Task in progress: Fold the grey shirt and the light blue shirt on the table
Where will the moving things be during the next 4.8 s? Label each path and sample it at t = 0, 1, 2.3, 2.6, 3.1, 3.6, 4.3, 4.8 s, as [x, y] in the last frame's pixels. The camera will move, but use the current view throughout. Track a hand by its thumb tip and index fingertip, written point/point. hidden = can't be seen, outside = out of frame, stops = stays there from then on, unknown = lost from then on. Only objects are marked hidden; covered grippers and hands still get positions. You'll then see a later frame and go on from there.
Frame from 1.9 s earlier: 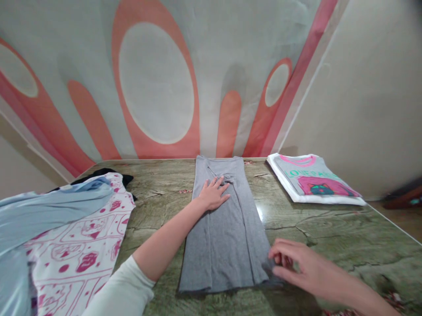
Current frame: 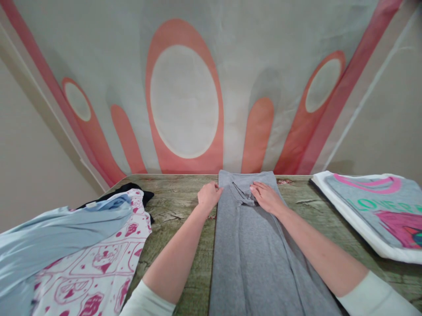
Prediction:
grey shirt: [256, 241] [257, 241] [253, 232] stops
left hand: [221, 189]/[219, 190] [220, 189]/[218, 189] [247, 192]/[249, 184] [251, 203]/[255, 190] [250, 199]/[255, 195] [247, 196]/[252, 193] [236, 185]/[239, 188] [237, 178]/[240, 177]
right hand: [251, 189]/[250, 187] [251, 187]/[250, 186] [262, 181]/[261, 175] [264, 185]/[265, 176] [260, 196]/[260, 198] [258, 196]/[256, 197] [257, 198]/[257, 201] [259, 199]/[257, 201]

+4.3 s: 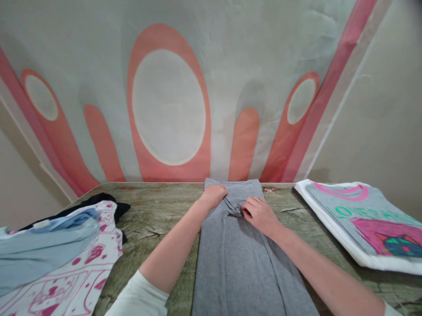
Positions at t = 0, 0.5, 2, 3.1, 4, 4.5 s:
grey shirt: [243, 248] [242, 247] [241, 248] [240, 243] [242, 252] [243, 259]
left hand: [223, 196]/[226, 199] [223, 188]/[227, 186] [222, 194]/[229, 192] [244, 210]/[241, 197] [239, 204]/[247, 201] [243, 211]/[248, 206]
right hand: [244, 210]/[244, 213] [246, 210]/[244, 213] [246, 215]/[243, 216] [243, 190]/[241, 184] [258, 208]/[256, 196] [275, 241]/[270, 218]

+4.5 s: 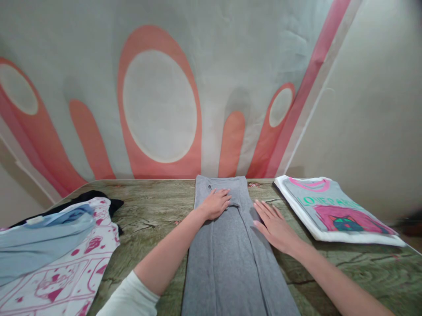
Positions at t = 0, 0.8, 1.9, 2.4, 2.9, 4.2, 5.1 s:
grey shirt: [229, 243] [232, 275] [239, 292] [235, 241] [225, 217] [226, 213] [227, 214]
left hand: [229, 204]/[234, 199] [212, 309]/[213, 267] outside [198, 226]/[207, 227] [205, 192]/[205, 192] [201, 188]/[201, 186] [198, 200]/[197, 192]
right hand: [255, 226]/[252, 208] outside/[261, 285] outside [268, 219]/[260, 218] unknown

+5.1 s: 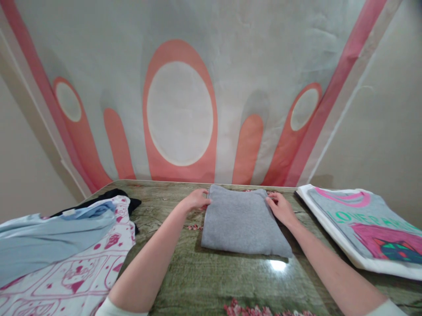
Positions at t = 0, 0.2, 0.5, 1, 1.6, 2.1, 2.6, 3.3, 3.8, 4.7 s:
grey shirt: [243, 221] [243, 221] [240, 221] [240, 220] [243, 221] [242, 219] [238, 214] [238, 212] [236, 209] [235, 209]
left hand: [213, 203]/[212, 195] [212, 195]/[210, 189] [213, 190]/[211, 185] [212, 191]/[213, 186] [230, 205]/[227, 194] [217, 197]/[218, 188] [264, 233]/[265, 217] [273, 258]/[276, 237] [267, 248]/[272, 227] [269, 251]/[273, 232]
right hand: [268, 199]/[269, 197] [271, 196]/[271, 194] [269, 190]/[268, 190] [263, 190]/[264, 187] [255, 198]/[255, 189] [263, 194]/[262, 188] [266, 200]/[262, 190] [279, 216]/[274, 211] [280, 233]/[276, 221] [276, 241]/[269, 221]

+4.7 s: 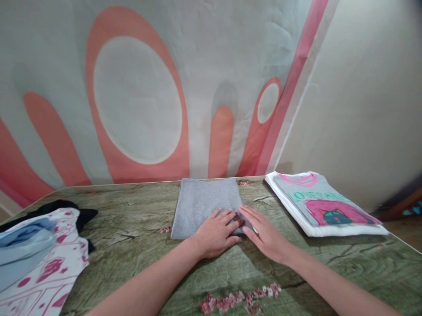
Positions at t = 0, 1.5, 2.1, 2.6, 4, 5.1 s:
left hand: [241, 241]/[244, 222] [242, 243]/[241, 221] [242, 244]/[241, 221] [242, 245]/[241, 222] [183, 221]/[182, 204] [181, 238]/[182, 228]
right hand: [246, 230]/[240, 212] [229, 178]/[232, 182] [238, 174]/[239, 170] [226, 187]/[229, 178] unknown

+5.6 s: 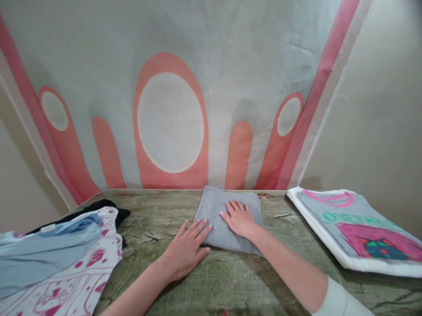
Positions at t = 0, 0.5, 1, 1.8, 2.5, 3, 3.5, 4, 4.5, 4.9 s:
grey shirt: [229, 219] [224, 233] [220, 226] [218, 229] [219, 230] [218, 229] stops
left hand: [208, 249]/[214, 228] [193, 232]/[205, 219] [268, 242]/[263, 233] [249, 216]/[249, 218] [255, 216]/[254, 219] [245, 210]/[244, 214] [246, 211]/[245, 214] [255, 218]/[255, 220] [261, 237]/[274, 238] [270, 243]/[269, 227]
right hand: [223, 212]/[227, 203] [238, 212]/[238, 214] [280, 228]/[269, 219] [265, 229]/[267, 230] [263, 225]/[262, 223] [263, 226]/[257, 224] unknown

